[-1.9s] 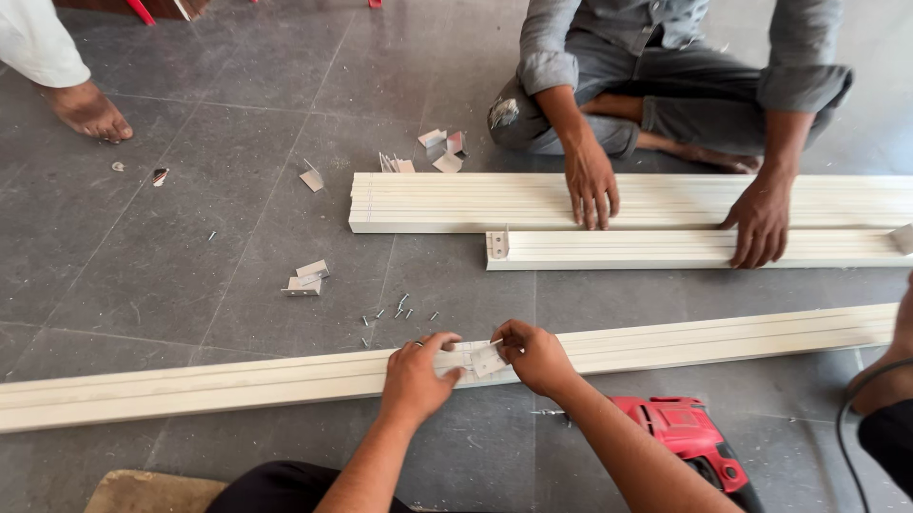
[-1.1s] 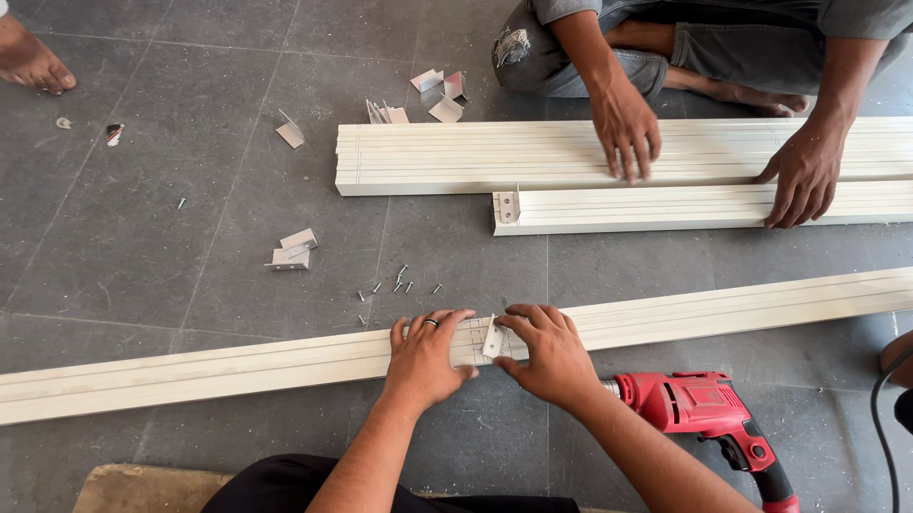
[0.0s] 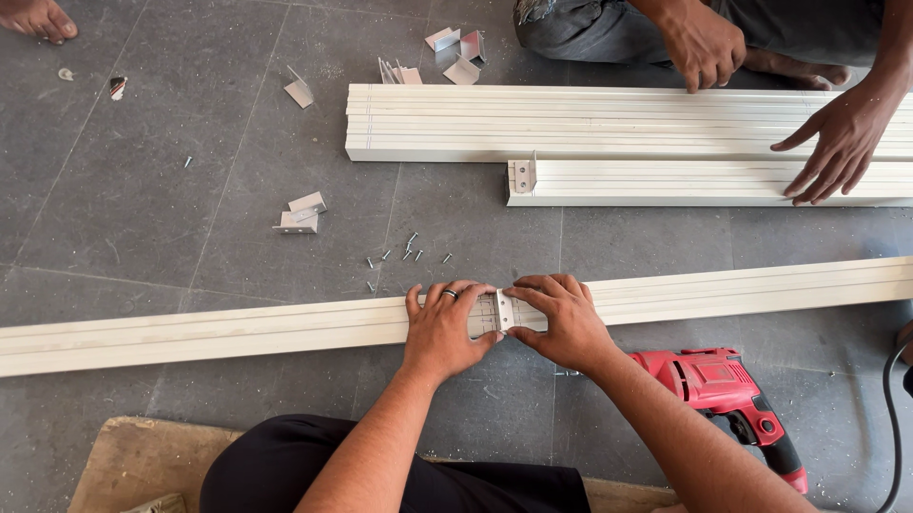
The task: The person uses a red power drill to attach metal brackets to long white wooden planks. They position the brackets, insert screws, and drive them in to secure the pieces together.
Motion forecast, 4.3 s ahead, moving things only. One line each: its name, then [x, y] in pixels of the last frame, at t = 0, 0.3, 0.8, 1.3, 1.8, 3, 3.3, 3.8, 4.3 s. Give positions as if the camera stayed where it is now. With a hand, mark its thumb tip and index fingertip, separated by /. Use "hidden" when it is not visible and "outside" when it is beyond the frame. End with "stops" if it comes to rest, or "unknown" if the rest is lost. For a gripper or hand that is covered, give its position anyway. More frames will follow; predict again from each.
red power drill: [708, 385] [708, 385] [708, 385] [705, 383] [660, 325] [754, 314] [734, 266] [680, 277] [678, 281]
small screw: hidden hidden hidden hidden hidden [490, 282] [521, 240] [506, 263] [512, 272]
left hand: [499, 344]/[489, 290] [498, 344]/[491, 290] [491, 339]/[469, 269] [563, 365]/[556, 358] [505, 312]/[508, 308] [469, 296]/[478, 256] [497, 338]/[482, 274] [509, 342]/[494, 288] [506, 342]/[493, 289]
right hand: [511, 334]/[509, 291] [510, 334]/[508, 292] [670, 296]/[687, 282] [718, 334]/[717, 389] [687, 295]/[661, 332] [747, 341]/[699, 275] [751, 287]/[725, 256] [703, 300]/[711, 283] [704, 310]/[709, 289]

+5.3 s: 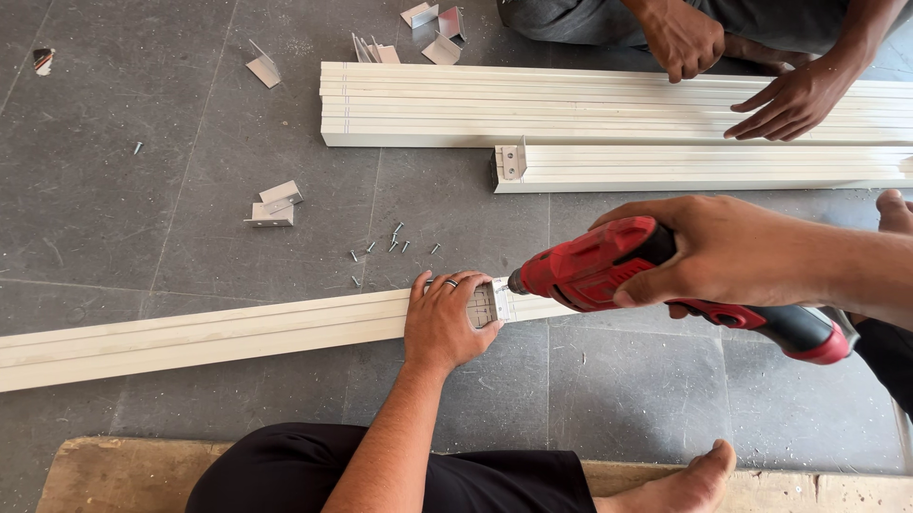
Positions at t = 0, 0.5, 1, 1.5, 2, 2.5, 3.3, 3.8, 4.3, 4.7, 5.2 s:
red power drill: [616, 266] [583, 268] [558, 268] [544, 266] [543, 278] [542, 274] [536, 277] [531, 280] [529, 285] [575, 264] [601, 264]
right hand: [607, 307]/[602, 246] [591, 310]/[578, 248] [584, 304]/[571, 245] [566, 308]/[552, 240] [587, 317]/[546, 252] [579, 318]/[550, 252] [574, 315]/[560, 265] [572, 312]/[545, 265] [582, 317]/[542, 268] [596, 311]/[563, 234] [599, 323]/[579, 247]

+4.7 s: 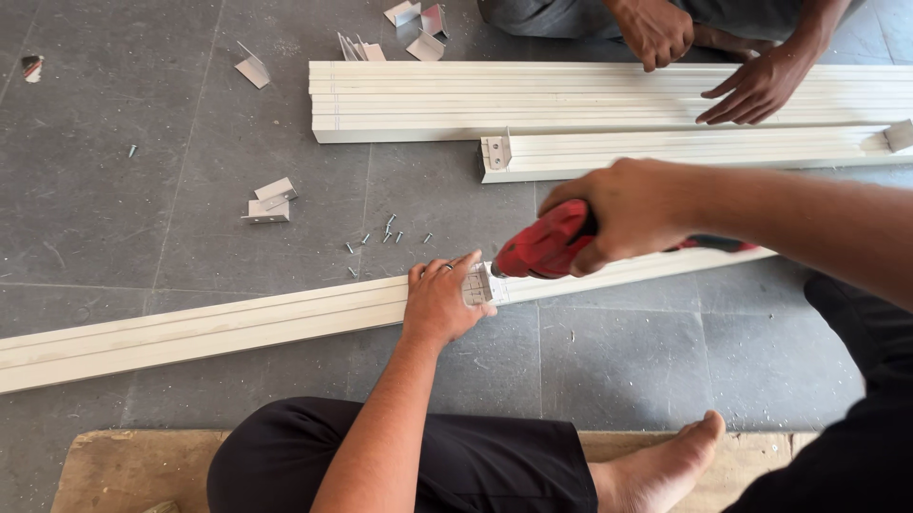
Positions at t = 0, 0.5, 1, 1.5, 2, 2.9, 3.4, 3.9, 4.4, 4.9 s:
red power drill: [556, 242] [580, 241] [601, 311] [565, 340] [566, 246] [557, 256] [543, 242] [546, 242] [541, 240] [536, 241]
metal angle bracket: [494, 285] [493, 276] [488, 265] [478, 265] [496, 277] [498, 287] stops
left hand: [496, 314]/[476, 254] [494, 317]/[468, 258] [485, 340]/[464, 277] [493, 343]/[472, 284] [501, 318]/[474, 274] [494, 308]/[474, 268] stops
right hand: [577, 284]/[545, 216] [579, 294]/[560, 228] [634, 328]/[586, 270] [623, 348]/[577, 288] [573, 292]/[555, 238] [545, 279]/[536, 243] [550, 275]/[538, 240] [557, 276]/[542, 240] [553, 273]/[537, 240] [546, 272]/[539, 242]

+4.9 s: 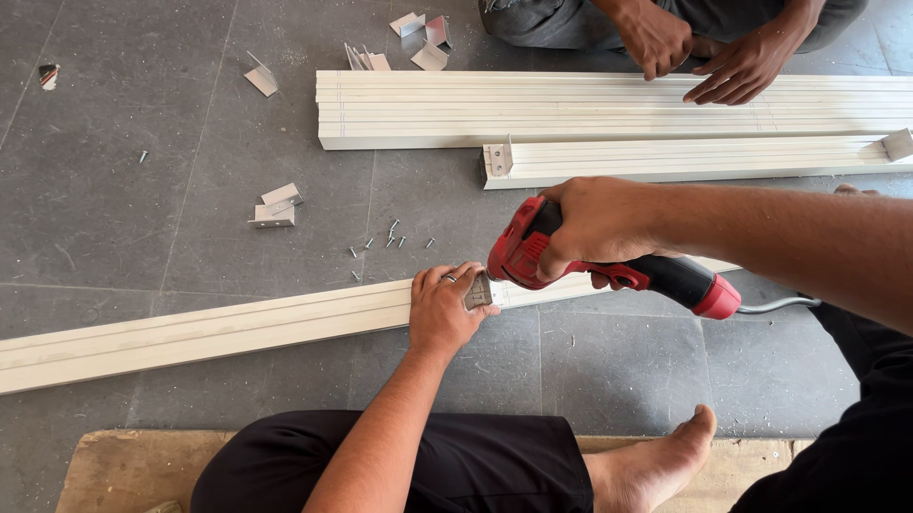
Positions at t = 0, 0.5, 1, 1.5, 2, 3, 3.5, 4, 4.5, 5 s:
red power drill: [536, 245] [532, 249] [539, 249] [617, 261] [603, 239] [608, 246] [601, 250] [628, 252] [648, 262] [590, 265]
small screw: hidden hidden hidden hidden hidden [419, 229] [438, 226] [456, 228] hidden hidden
left hand: [499, 315]/[480, 269] [499, 315]/[479, 269] [497, 316]/[478, 267] [486, 321]/[476, 268] [453, 290]/[449, 247] [416, 229]/[426, 220] [427, 225]/[443, 226] [445, 230]/[453, 225] [487, 308]/[502, 277] [489, 324]/[492, 288]
right hand: [546, 275]/[540, 246] [548, 280]/[536, 239] [552, 283]/[539, 236] [602, 301]/[594, 250] [602, 274]/[597, 236] [627, 296]/[601, 225] [622, 303]/[594, 225] [658, 285]/[637, 248] [655, 298]/[652, 258] [587, 301]/[576, 257]

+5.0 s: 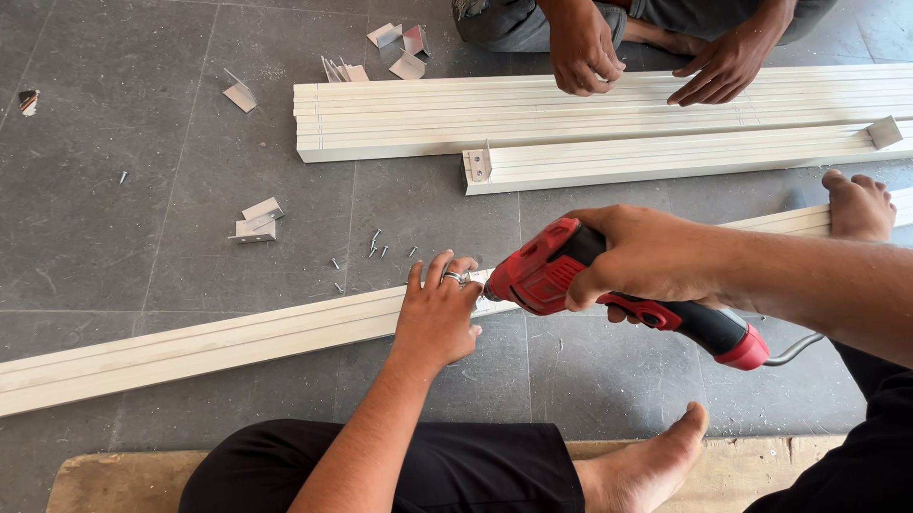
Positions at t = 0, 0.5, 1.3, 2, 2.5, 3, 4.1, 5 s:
red power drill: [565, 268] [533, 271] [527, 261] [521, 265] [526, 265] [525, 271] [502, 288] [502, 283]
left hand: [476, 331]/[477, 295] [472, 325]/[464, 269] [476, 322]/[470, 276] [471, 337]/[472, 273] [487, 325]/[465, 273] [485, 323]/[467, 276] [490, 321]/[473, 273] [490, 324]/[475, 269]
right hand: [561, 305]/[552, 260] [550, 312]/[528, 260] [529, 303]/[532, 263] [532, 312]/[534, 260] [529, 307]/[533, 260] [532, 315]/[530, 262] [539, 327]/[518, 265] [558, 312]/[510, 257]

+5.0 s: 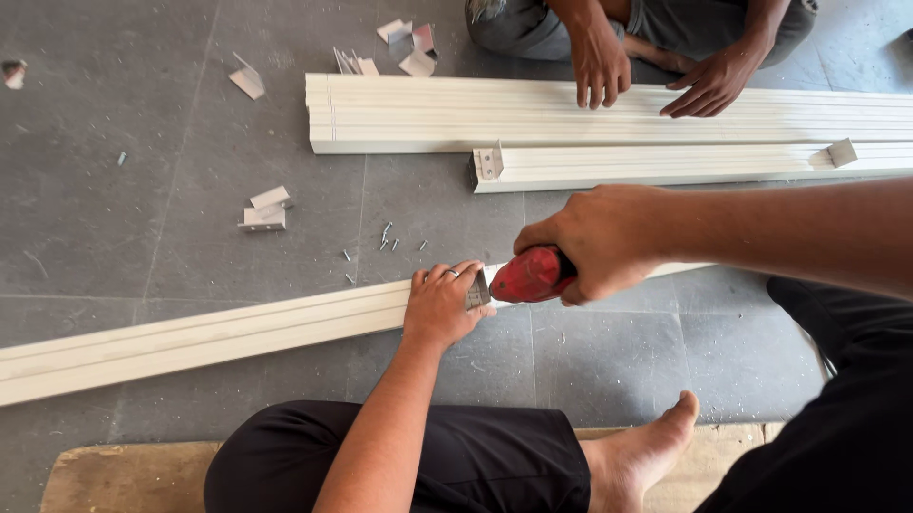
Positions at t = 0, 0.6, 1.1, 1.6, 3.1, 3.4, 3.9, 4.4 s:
red power drill: [534, 275] [659, 332] [661, 339] stops
long white plank: [499, 301] [499, 301] [499, 301] [541, 279] [378, 324] [371, 316] [406, 316] [406, 316]
metal angle bracket: [489, 285] [484, 286] [484, 286] [462, 285] outside outside hidden hidden
metal angle bracket: [264, 218] [264, 218] [264, 218] [264, 218] [264, 218] [264, 218] [261, 211] [278, 181]
left hand: [492, 319]/[477, 266] [481, 316]/[466, 255] [477, 320]/[467, 259] [462, 319]/[449, 251] [263, 359]/[267, 312] [291, 315]/[274, 273] [284, 215]/[227, 199] [286, 185]/[287, 208]
right hand: [575, 305]/[526, 253] [658, 314]/[641, 333] [651, 326]/[665, 329] [628, 278]/[622, 208] [464, 336]/[453, 277] [432, 332]/[424, 274] [487, 250]/[498, 238] [505, 224]/[507, 224]

